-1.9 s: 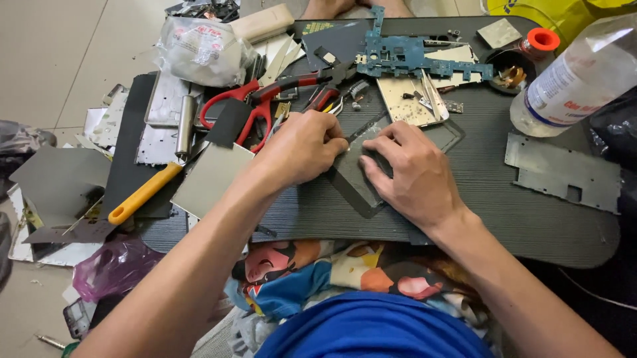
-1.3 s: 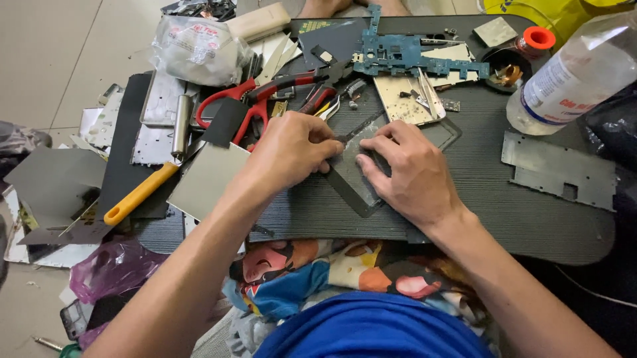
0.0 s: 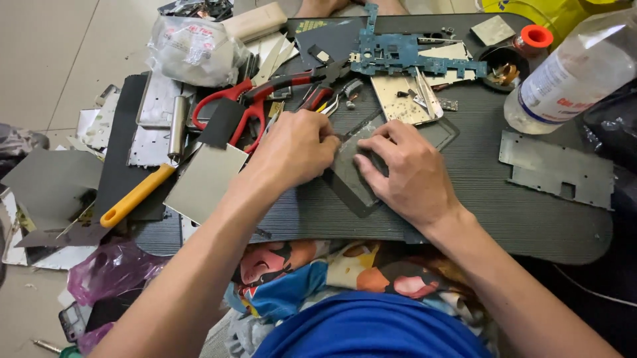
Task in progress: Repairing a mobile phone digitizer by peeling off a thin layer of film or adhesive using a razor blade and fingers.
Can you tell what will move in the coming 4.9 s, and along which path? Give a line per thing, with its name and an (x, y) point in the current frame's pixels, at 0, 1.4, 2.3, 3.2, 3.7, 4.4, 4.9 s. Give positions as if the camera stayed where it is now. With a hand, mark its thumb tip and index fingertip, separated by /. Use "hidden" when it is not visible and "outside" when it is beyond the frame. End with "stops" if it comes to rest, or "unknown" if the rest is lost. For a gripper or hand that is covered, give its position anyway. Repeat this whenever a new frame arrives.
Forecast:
small razor blade: (338, 139) (337, 138) (345, 142) (336, 129) (327, 134) (327, 128) (332, 137)
left hand: (330, 140)/(332, 148) (329, 141)/(327, 146) (337, 142)/(337, 144) (330, 137)/(330, 135) (322, 139)/(323, 135) (323, 136)/(325, 136) (326, 138)/(332, 136)
right hand: (357, 156)/(361, 146) (358, 155)/(363, 146) (358, 157)/(365, 147) (358, 154)/(362, 142) (357, 162)/(343, 148) (358, 160)/(349, 147) (355, 158)/(349, 146)

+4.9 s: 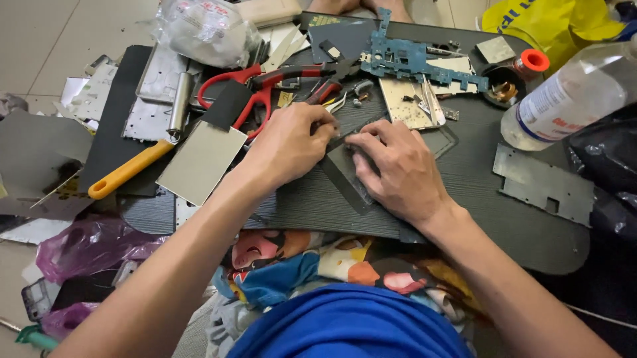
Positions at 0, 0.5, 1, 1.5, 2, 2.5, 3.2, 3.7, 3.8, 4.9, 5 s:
metal tweezers: (335, 105) (335, 105) (335, 105) (335, 105) (335, 105) (335, 105) (335, 105) (335, 105) (335, 105) (318, 86) (316, 90)
small razor blade: (335, 131) (337, 135) (339, 145) (346, 143) (343, 139) (344, 139) (345, 138) (311, 156) (310, 155) hidden hidden
left hand: (330, 131)/(335, 131) (330, 138)/(331, 139) (331, 141)/(334, 144) (338, 142)/(341, 143) (336, 141)/(337, 142) (337, 139)/(337, 144) (337, 140)/(339, 142) (305, 162)/(308, 153) (302, 162)/(306, 151) (304, 119)/(301, 107) (298, 119)/(300, 101)
right hand: (356, 154)/(351, 142) (352, 155)/(360, 141) (358, 160)/(364, 141) (358, 161)/(367, 141) (357, 160)/(365, 140) (358, 161)/(367, 139) (359, 160)/(366, 138) (353, 154)/(349, 146) (353, 155)/(350, 147) (357, 155)/(358, 129) (358, 152)/(358, 130)

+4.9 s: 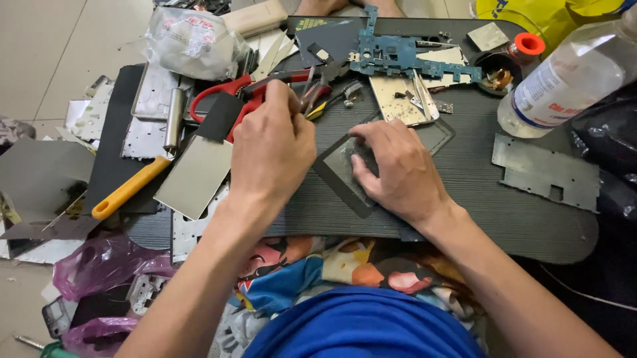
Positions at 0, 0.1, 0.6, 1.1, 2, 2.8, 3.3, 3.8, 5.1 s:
metal tweezers: (305, 95) (302, 101) (307, 157) (313, 152) stops
left hand: (298, 124)/(293, 113) (291, 125)/(292, 107) (321, 164)/(316, 156) (315, 158)/(318, 150) (316, 161)/(317, 155) (318, 160)/(323, 154) (315, 157)/(321, 154) stops

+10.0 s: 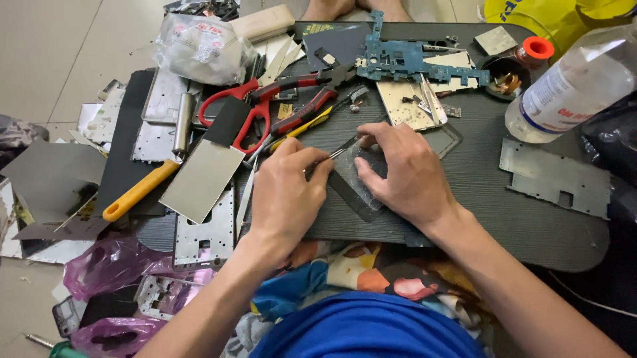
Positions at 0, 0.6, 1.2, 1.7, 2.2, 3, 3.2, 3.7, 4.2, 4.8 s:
metal tweezers: (321, 161) (323, 157) (335, 152) (333, 153) (321, 160) (316, 164) (318, 165) (323, 162) stops
right hand: (359, 158)/(359, 132) (360, 158)/(359, 131) (360, 159)/(361, 129) (359, 158)/(360, 128) (355, 156)/(354, 147) (361, 130)/(367, 138) (365, 137)/(372, 141) (364, 148)/(365, 143) stops

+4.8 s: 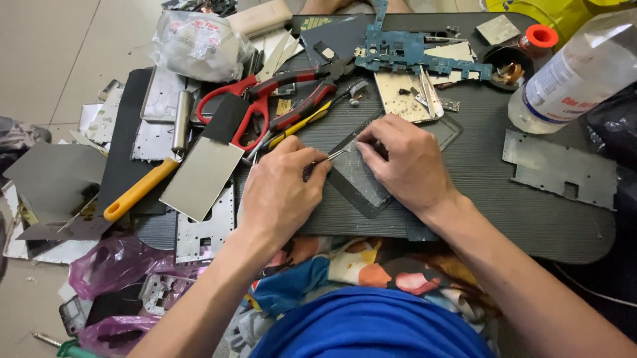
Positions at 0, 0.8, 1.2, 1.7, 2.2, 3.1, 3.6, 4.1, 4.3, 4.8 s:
left hand: (326, 165)/(327, 161) (320, 157)/(318, 152) (328, 167)/(326, 161) (332, 163)/(328, 157) (328, 169)/(326, 159) (331, 165)/(324, 155) (331, 162)/(330, 155) (335, 160)/(330, 153) (333, 164)/(330, 159) (323, 157)/(319, 150)
right hand: (359, 145)/(363, 140) (360, 146)/(362, 141) (362, 145)/(361, 140) (362, 146)/(362, 139) (361, 145)/(363, 141) (363, 145)/(363, 140) (363, 147)/(363, 141) (360, 140)/(356, 133) (356, 148)/(352, 142) (416, 101)/(413, 120)

